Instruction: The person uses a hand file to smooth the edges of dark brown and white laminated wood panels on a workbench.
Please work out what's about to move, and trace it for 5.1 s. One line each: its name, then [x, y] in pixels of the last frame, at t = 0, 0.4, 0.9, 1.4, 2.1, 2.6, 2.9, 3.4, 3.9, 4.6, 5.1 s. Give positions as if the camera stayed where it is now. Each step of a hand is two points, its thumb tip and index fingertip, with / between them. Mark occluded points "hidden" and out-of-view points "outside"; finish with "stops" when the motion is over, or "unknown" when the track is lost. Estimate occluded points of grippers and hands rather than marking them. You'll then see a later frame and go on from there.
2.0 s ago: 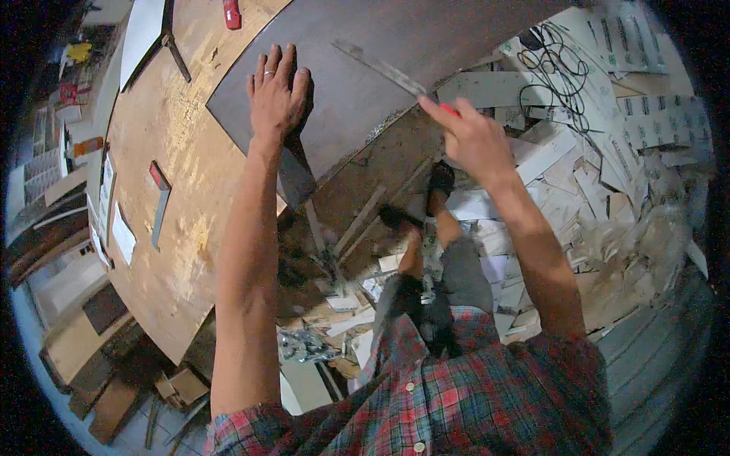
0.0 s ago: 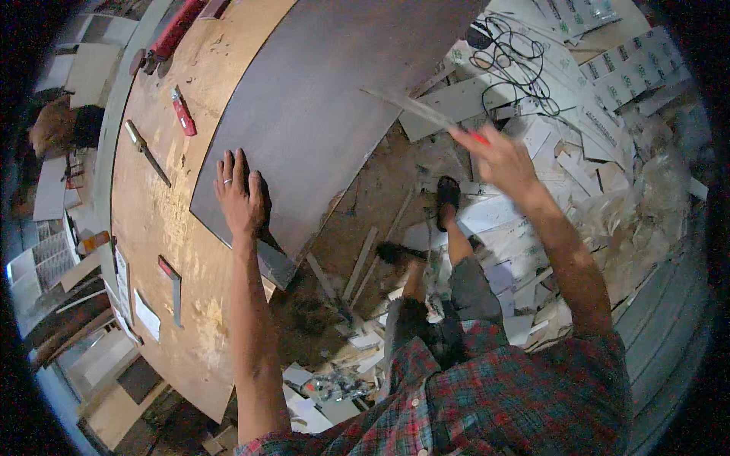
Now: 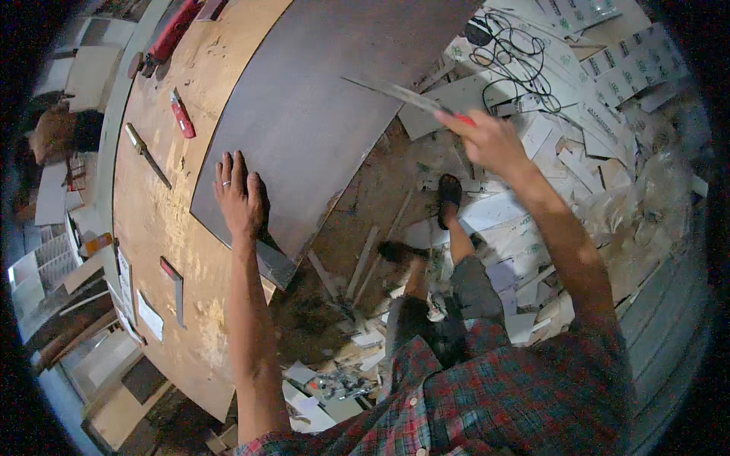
dark brown laminated panel: [328, 111] [324, 109] [324, 99] [328, 99] [325, 92] [323, 87] [320, 86] [306, 86] [299, 93] [315, 97] [309, 126]
hand file with red handle: [413, 100] [428, 90] [411, 61] [450, 53] [423, 30] [425, 15] [438, 10] outside [442, 6] outside [356, 204]
left hand: [253, 174]/[237, 152] [248, 181]/[232, 159] [242, 184]/[228, 163] [244, 188]/[227, 168] unknown
right hand: [467, 133]/[438, 113] [470, 117]/[444, 100] [465, 90]/[438, 76] [502, 84]/[471, 62] [490, 61]/[463, 44] [488, 45]/[458, 25] [495, 36]/[465, 20] [489, 19]/[461, 5] [496, 32]/[468, 18] [492, 23]/[470, 3] [402, 240]/[383, 224]

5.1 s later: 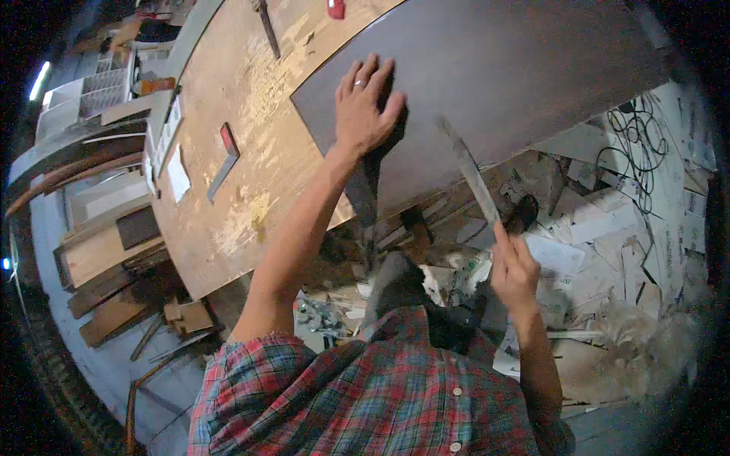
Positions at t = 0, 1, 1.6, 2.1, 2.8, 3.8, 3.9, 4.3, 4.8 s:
dark brown laminated panel: [479, 85] [455, 99] [456, 101] [447, 99] [451, 97] [479, 75] [476, 72] [484, 59] [497, 57]
hand file with red handle: [479, 188] [432, 170] [457, 216] [465, 179] [493, 201] [495, 184] [463, 194] hidden [529, 207]
left hand: [399, 93]/[389, 61] [373, 87]/[378, 51] [368, 92]/[377, 62] [364, 94]/[374, 64] [358, 91]/[367, 62] [352, 103]/[360, 73] [348, 105]/[353, 73] [346, 106]/[352, 72] [366, 66]/[346, 48]
right hand: [496, 248]/[494, 224] [456, 235]/[439, 208] [481, 266]/[468, 244] [493, 234]/[478, 210] [505, 248]/[498, 218] [506, 225]/[495, 195] [497, 240]/[486, 216] unknown

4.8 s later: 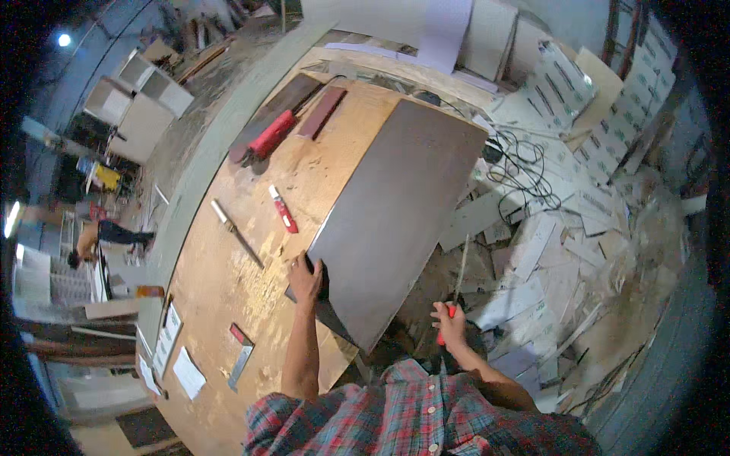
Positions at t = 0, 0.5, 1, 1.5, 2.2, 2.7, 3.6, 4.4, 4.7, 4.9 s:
dark brown laminated panel: [390, 214] [405, 233] [426, 234] [434, 241] [330, 321] [290, 317] [283, 300] [278, 312] [294, 312] [299, 322]
hand file with red handle: [457, 287] [453, 308] [474, 294] [498, 287] [401, 288] [343, 277] [349, 262] [389, 376] [379, 393] [377, 394]
left hand: [319, 261]/[301, 252] [334, 269]/[328, 269] [360, 262]/[356, 273] [379, 272]/[373, 284] [342, 382]/[353, 385] [300, 370]/[310, 370] [300, 346]/[307, 352] [300, 349]/[282, 336] [295, 323]/[279, 311] [292, 326]/[276, 313]
right hand: [439, 302]/[442, 305] [440, 299]/[443, 303] [470, 293]/[469, 301] [492, 287]/[496, 297] [411, 309]/[416, 306] [351, 294]/[359, 287] [362, 281]/[365, 270] [418, 391]/[403, 382] [414, 410]/[392, 405] [410, 410]/[388, 405]

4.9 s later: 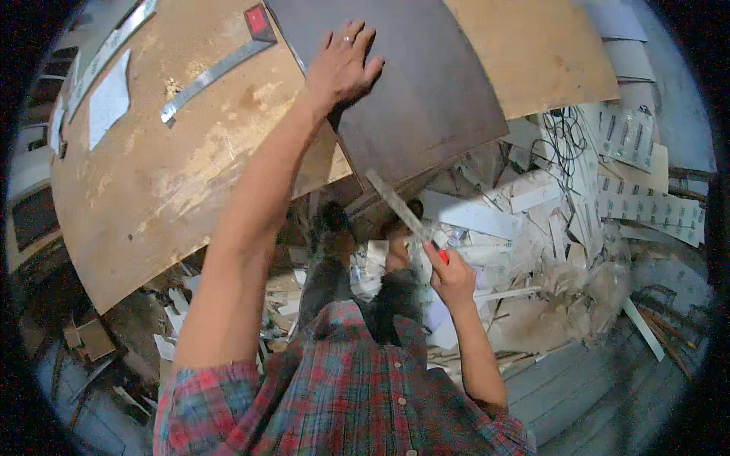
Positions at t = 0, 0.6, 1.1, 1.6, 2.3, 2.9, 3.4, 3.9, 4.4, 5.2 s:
dark brown laminated panel: [394, 57] [404, 81] [394, 83] [376, 70] [381, 60] [379, 58] [374, 53] [373, 66] [397, 98] [398, 105]
hand file with red handle: [408, 219] [413, 146] [428, 136] [441, 171] [454, 120] [478, 156] [491, 163] [501, 149] [421, 196] [392, 183]
left hand: [381, 55]/[369, 26] [382, 51]/[372, 20] [375, 55]/[375, 23] [369, 58]/[372, 27] [357, 56]/[365, 28] [355, 56]/[363, 28] [351, 55]/[356, 25] [351, 57]/[359, 28] [371, 56]/[378, 22] [376, 57]/[385, 21]
right hand: [438, 263]/[425, 243] [439, 204]/[427, 175] [450, 195]/[439, 166] [468, 223]/[456, 197] [487, 172]/[474, 149] [507, 194]/[496, 171] [485, 218]/[489, 199] [489, 200]/[495, 179] [414, 255]/[426, 231] [381, 239]/[400, 215]

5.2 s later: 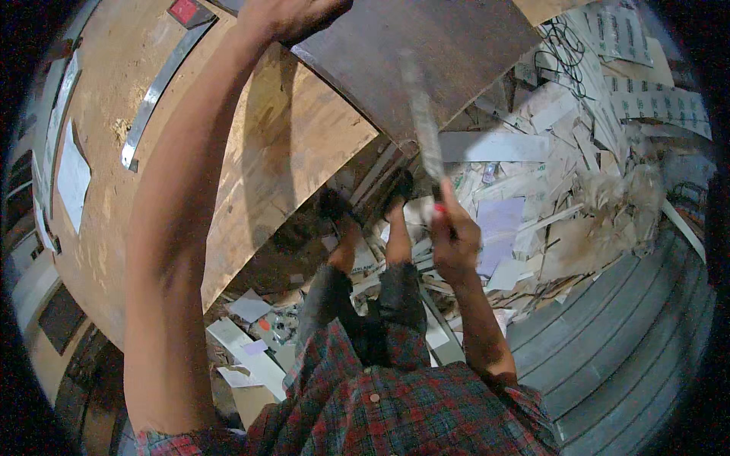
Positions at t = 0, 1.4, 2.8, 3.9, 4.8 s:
dark brown laminated panel: [399, 40] hidden outside outside outside
hand file with red handle: [427, 135] [424, 128] [500, 186] [484, 116] [570, 122]
right hand: [436, 205]/[448, 170] [462, 189]/[459, 164] [493, 218]/[495, 206] [456, 105]/[459, 121] [549, 102]/[558, 97]

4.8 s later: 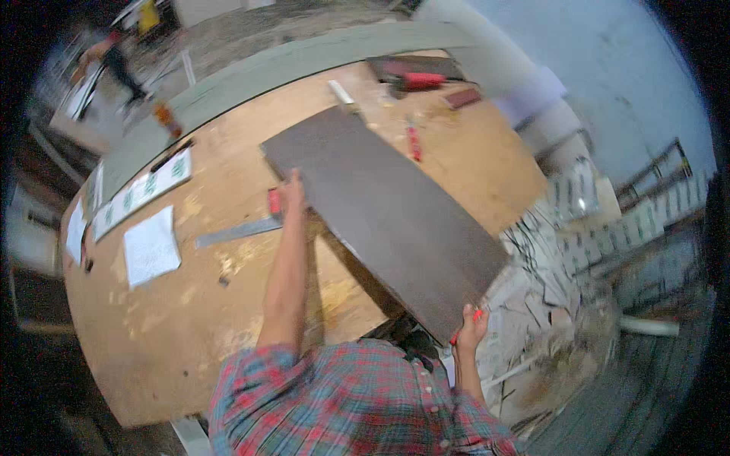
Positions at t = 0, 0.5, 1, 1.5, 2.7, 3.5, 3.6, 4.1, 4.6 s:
dark brown laminated panel: [386, 217] [420, 258] [417, 271] [408, 255] [403, 278] [397, 277] [398, 279] [401, 273] [401, 270]
hand file with red handle: [479, 312] [512, 242] [486, 215] [490, 190] [438, 322] [440, 320] [442, 282] [444, 266] [452, 254]
left hand: [296, 168]/[296, 174] [313, 300]/[313, 294] [349, 346]/[348, 336] [358, 330]/[361, 321] [387, 229]/[364, 210] [386, 225]/[363, 204] [388, 228]/[366, 205] [387, 228]/[367, 205] [380, 228]/[363, 207]
right hand: [466, 306]/[475, 299] [507, 269]/[508, 262] [493, 240]/[494, 230] [497, 218]/[496, 206] [464, 344]/[455, 335] [462, 343]/[454, 333] [463, 314]/[456, 301] [469, 299]/[461, 284] [474, 286]/[465, 272]

